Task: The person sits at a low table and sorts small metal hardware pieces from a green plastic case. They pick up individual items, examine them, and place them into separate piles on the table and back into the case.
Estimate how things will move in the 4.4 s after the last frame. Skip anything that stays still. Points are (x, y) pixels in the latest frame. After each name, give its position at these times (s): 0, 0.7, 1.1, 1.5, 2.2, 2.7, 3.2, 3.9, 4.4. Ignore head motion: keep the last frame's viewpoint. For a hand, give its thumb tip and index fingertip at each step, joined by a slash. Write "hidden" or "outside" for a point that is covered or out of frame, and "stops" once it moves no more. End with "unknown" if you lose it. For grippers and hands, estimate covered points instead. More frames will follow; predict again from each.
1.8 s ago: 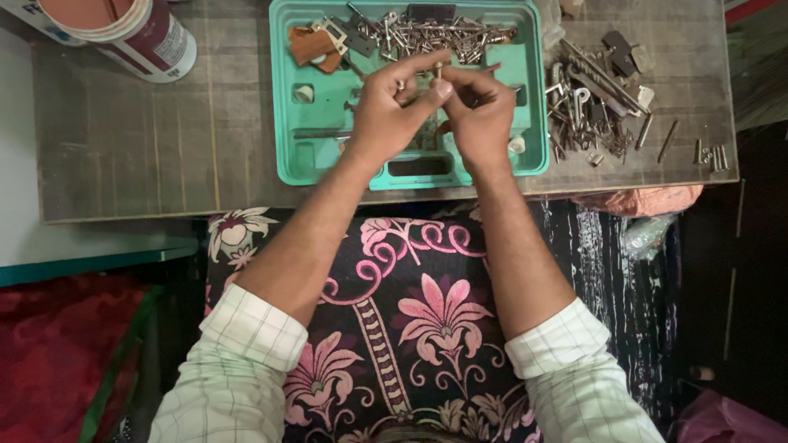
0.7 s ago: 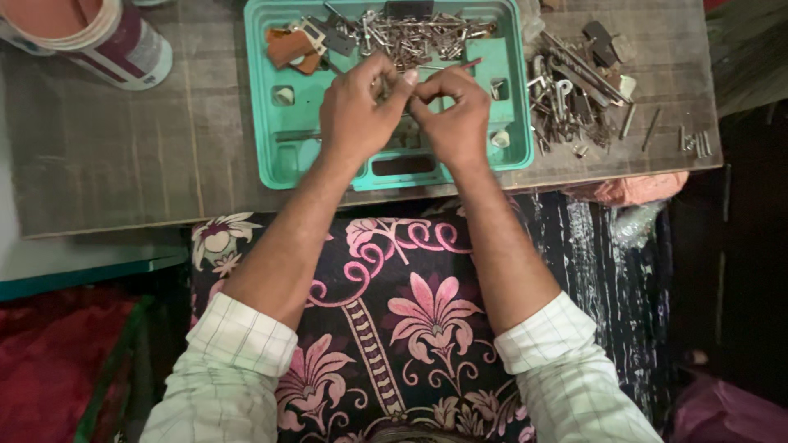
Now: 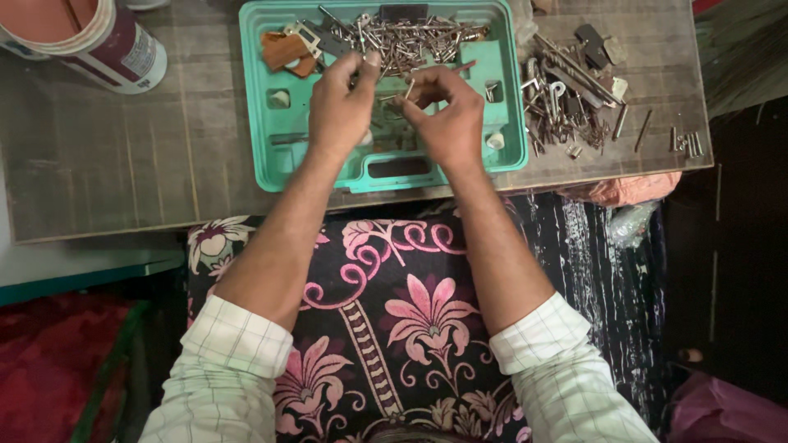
thin brass screw: (410, 89) (184, 157) (176, 175) (171, 172) (163, 164) stops
thin brass screw: hidden hidden hidden hidden (373, 107) (392, 92) (392, 111) (386, 150) (388, 151)
left hand: (372, 61)/(367, 86) (400, 149)/(392, 146) (410, 139)/(404, 139) (392, 83)/(400, 89) (348, 75)/(368, 92) (381, 86)/(396, 80) (387, 113)/(395, 103) (394, 170)/(371, 137) (399, 168)/(378, 143)
right hand: (400, 101)/(411, 79) (214, 142)/(204, 138) (192, 154)/(191, 137) (188, 53)/(164, 39) (380, 116)/(384, 102) (402, 100)/(398, 106) (391, 123)/(391, 120) (390, 160)/(392, 156) (386, 157)/(392, 155)

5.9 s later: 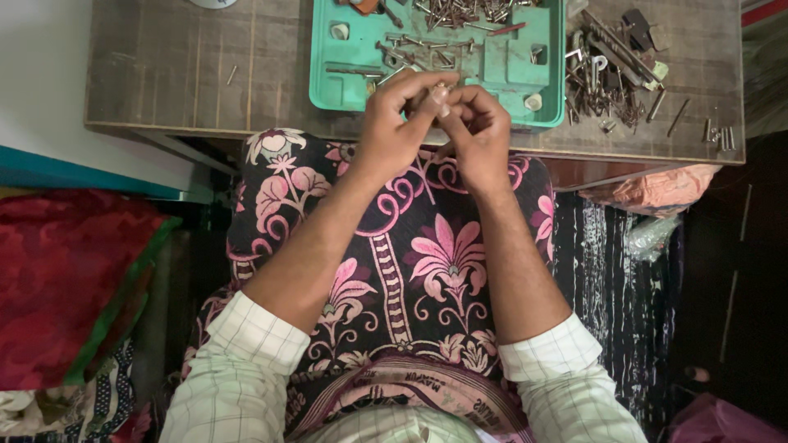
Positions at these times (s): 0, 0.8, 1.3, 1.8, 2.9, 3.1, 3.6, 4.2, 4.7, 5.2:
thin brass screw: (442, 94) (438, 97) (453, 94) (387, 100) (234, 77) stops
tiny metal nut: hidden hidden hidden hidden hidden hidden hidden (184, 75) (195, 40) (195, 40)
left hand: (445, 92)/(454, 74) (440, 103)/(449, 91) (382, 57)/(389, 61) (469, 208)/(460, 217) (478, 179)/(484, 196) (453, 132)/(465, 147) (151, 66)/(201, 51) (107, 51)/(170, 37) (105, 46)/(158, 25) (108, 50)/(155, 29)
right hand: (440, 105)/(442, 101) (436, 112)/(432, 101) (448, 106)/(452, 99) (384, 110)/(381, 101) (302, 82)/(304, 76) (450, 88)/(454, 83) (440, 111)/(440, 106) (445, 113)/(446, 110) stops

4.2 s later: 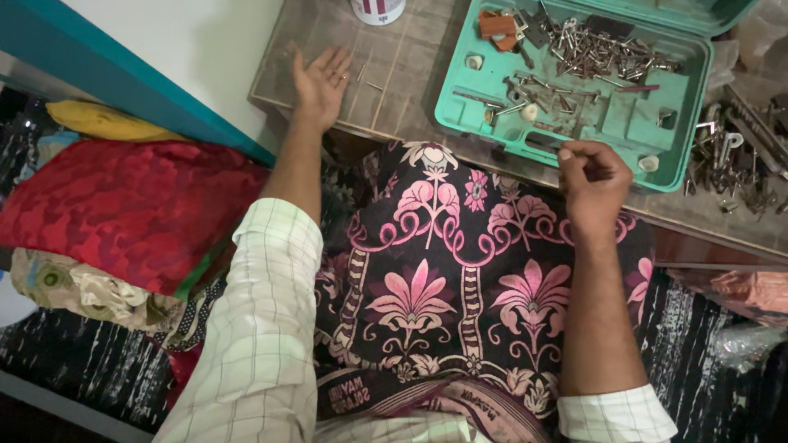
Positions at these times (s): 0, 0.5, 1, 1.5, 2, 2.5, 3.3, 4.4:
tiny metal nut: (339, 76) (360, 51) stops
left hand: (292, 47)/(337, 45) (294, 43)/(332, 35) (293, 46)/(328, 38) (466, 33)/(451, 48) (548, 66)/(551, 66) (600, 74)/(598, 69) (590, 123)/(593, 120) (591, 123)/(595, 118)
right hand: (565, 152)/(566, 149) (565, 152)/(566, 150) (569, 153)/(571, 150) (508, 194)/(530, 198) (499, 199)/(497, 179) (574, 146)/(569, 140) (597, 137)/(592, 124) (588, 134)/(572, 137)

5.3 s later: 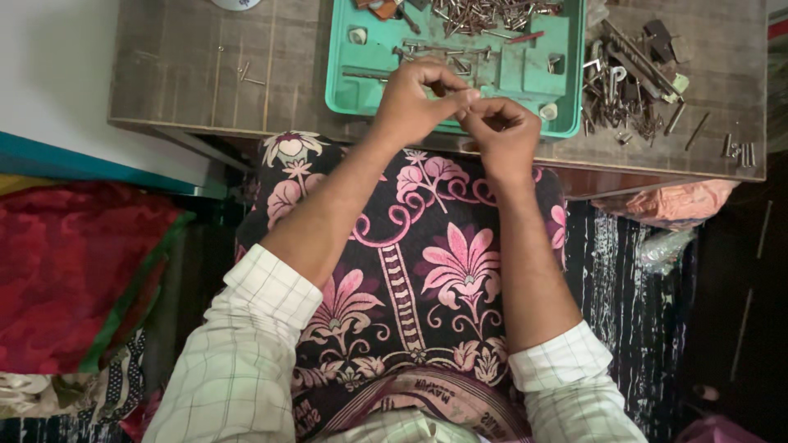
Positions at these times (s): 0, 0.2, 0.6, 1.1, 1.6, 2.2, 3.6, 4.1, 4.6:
thin brass screw: (467, 105) (466, 106) (465, 107) (457, 106) (358, 78) (239, 108) (230, 51) stops
left hand: (473, 97)/(464, 95) (472, 99)/(456, 97) (447, 64)/(434, 84) (424, 85)/(459, 91) (281, 62)/(343, 24) (160, 103)/(215, 65) (150, 61)/(182, 39) (390, 25)/(391, 12) (425, 31)/(424, 14)
right hand: (464, 109)/(469, 112) (462, 113)/(470, 115) (463, 111)/(470, 110) (456, 121)/(465, 113) (525, 95)/(505, 102) (525, 100)/(503, 107) (520, 99)/(495, 109) (439, 138)/(434, 133) (441, 23)/(448, 12)

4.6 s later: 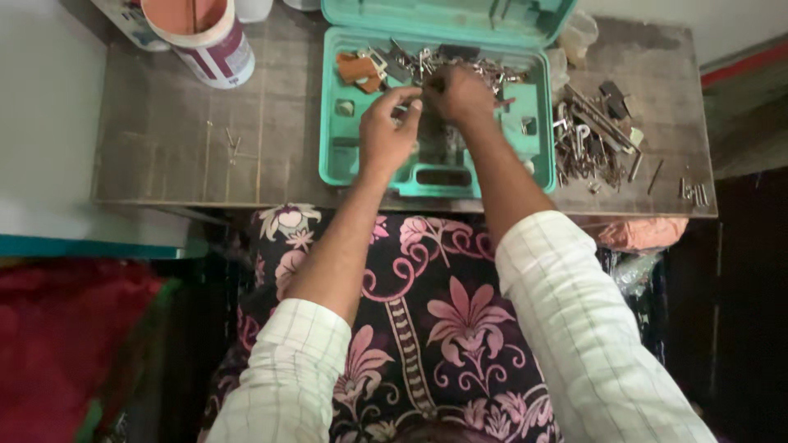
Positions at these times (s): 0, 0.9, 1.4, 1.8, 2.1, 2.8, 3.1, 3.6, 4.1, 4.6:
short silver bolt: hidden hidden hidden hidden (456, 118) (463, 96) stops
left hand: (419, 103)/(418, 90) (440, 101)/(440, 83) (431, 93)/(432, 83) (443, 125)/(444, 119) (450, 121)/(451, 109) (451, 102)/(454, 105) (454, 100)/(462, 88) (454, 109)/(448, 93) (457, 110)/(453, 79) (454, 109)/(437, 93)
right hand: (427, 91)/(432, 81) (476, 102)/(473, 93) (446, 157)/(446, 148) (450, 146)/(450, 136) (462, 130)/(463, 123) (463, 106)/(459, 100) (456, 107)/(447, 108) (455, 109)/(451, 107) stops

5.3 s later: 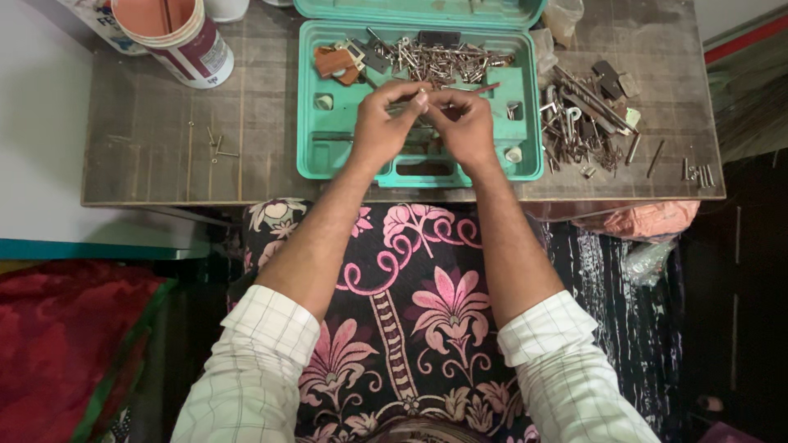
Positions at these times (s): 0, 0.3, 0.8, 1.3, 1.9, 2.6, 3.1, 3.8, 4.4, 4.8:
short silver bolt: (426, 96) (421, 105) (418, 111) (421, 112) (419, 101) (439, 87) (448, 79) (729, 180) (711, 181) (713, 178)
left hand: (424, 99)/(424, 87) (422, 100)/(420, 91) (415, 97)/(414, 88) (416, 98)/(418, 90) (413, 101)/(416, 94) (388, 74)/(397, 77) (394, 87)/(403, 85) (433, 102)/(434, 98) (430, 110)/(428, 107) (430, 111)/(427, 112)
right hand: (423, 108)/(424, 103) (424, 113)/(421, 105) (429, 105)/(419, 113) (424, 102)/(412, 114) (423, 109)/(411, 110) (443, 100)/(438, 97) (451, 94)/(440, 82) (732, 189)/(741, 190) (710, 182)/(722, 193) (713, 181)/(720, 189)

